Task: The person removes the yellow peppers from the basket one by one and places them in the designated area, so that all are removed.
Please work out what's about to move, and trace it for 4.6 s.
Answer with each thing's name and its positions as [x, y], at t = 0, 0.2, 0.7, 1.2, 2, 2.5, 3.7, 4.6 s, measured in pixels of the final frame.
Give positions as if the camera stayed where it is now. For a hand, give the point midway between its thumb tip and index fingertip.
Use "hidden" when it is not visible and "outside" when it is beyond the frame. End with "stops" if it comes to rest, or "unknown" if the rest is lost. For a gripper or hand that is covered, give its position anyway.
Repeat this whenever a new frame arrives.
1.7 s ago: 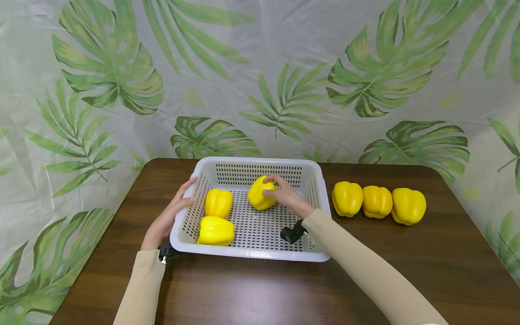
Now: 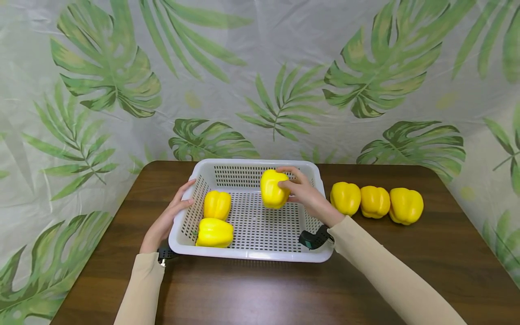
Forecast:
yellow bell pepper: [274, 189] [278, 189] [291, 189] [308, 190] [329, 192] [342, 197] [352, 230] [355, 233]
right hand: [282, 176] [286, 176] [299, 176] [317, 175] [339, 177] [351, 182] [361, 215] [365, 219]

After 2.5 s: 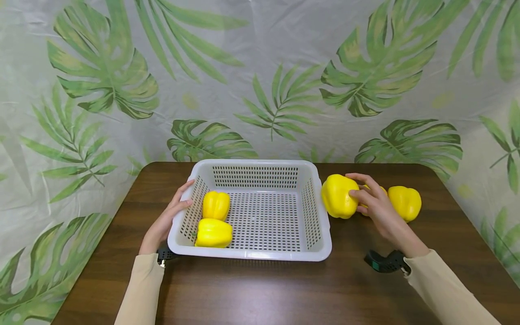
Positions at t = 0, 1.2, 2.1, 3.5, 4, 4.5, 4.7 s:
yellow bell pepper: [340, 196] [350, 229] [353, 232] stops
right hand: [349, 181] [359, 214] [364, 218] [325, 188] [290, 185] [270, 185] [263, 185]

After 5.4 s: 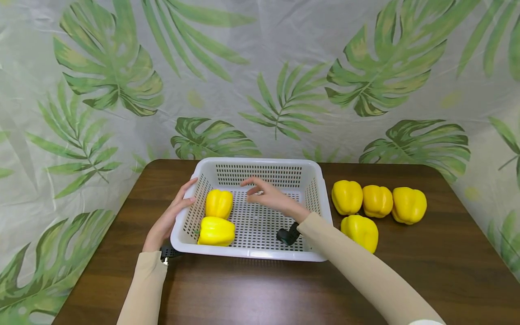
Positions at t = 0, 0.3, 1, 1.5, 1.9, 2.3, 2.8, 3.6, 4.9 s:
golden yellow bell pepper: [219, 204] [219, 204] [218, 204] [220, 203] [230, 198] [235, 197] [241, 194] [257, 194] [290, 197]
right hand: [247, 192] [236, 197] [227, 196] [226, 198] [234, 192] [239, 188] [246, 187] [263, 186] [297, 188]

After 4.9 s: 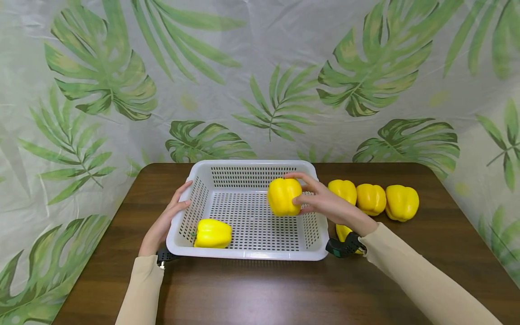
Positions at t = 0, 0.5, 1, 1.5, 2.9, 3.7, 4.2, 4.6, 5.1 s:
golden yellow bell pepper: [284, 197] [299, 197] [314, 198] [328, 201] [377, 214] [394, 232] [390, 235] stops
right hand: [291, 188] [306, 188] [321, 189] [336, 191] [387, 203] [403, 220] [397, 224] [394, 222] [398, 213]

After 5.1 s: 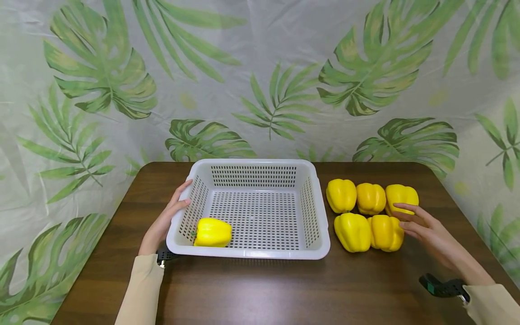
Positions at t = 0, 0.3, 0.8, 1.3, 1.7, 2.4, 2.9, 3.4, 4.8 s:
right hand: [397, 212] [396, 208] [371, 195] [334, 189] [312, 188] [276, 190] [251, 197] [229, 210] [214, 225]

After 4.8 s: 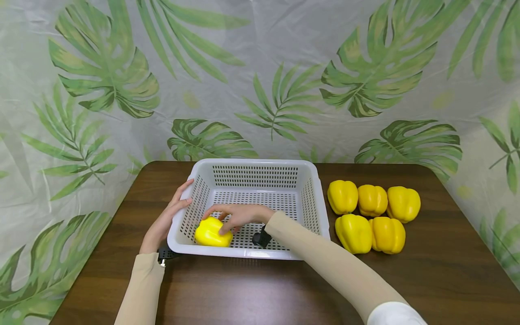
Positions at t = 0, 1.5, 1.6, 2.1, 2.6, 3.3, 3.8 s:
bright yellow bell pepper: [214, 232] [250, 204] [254, 202] [269, 197] [283, 194] [303, 193] [314, 192]
right hand: [215, 225] [254, 194] [257, 192] [274, 186] [291, 183] [312, 181] [324, 180]

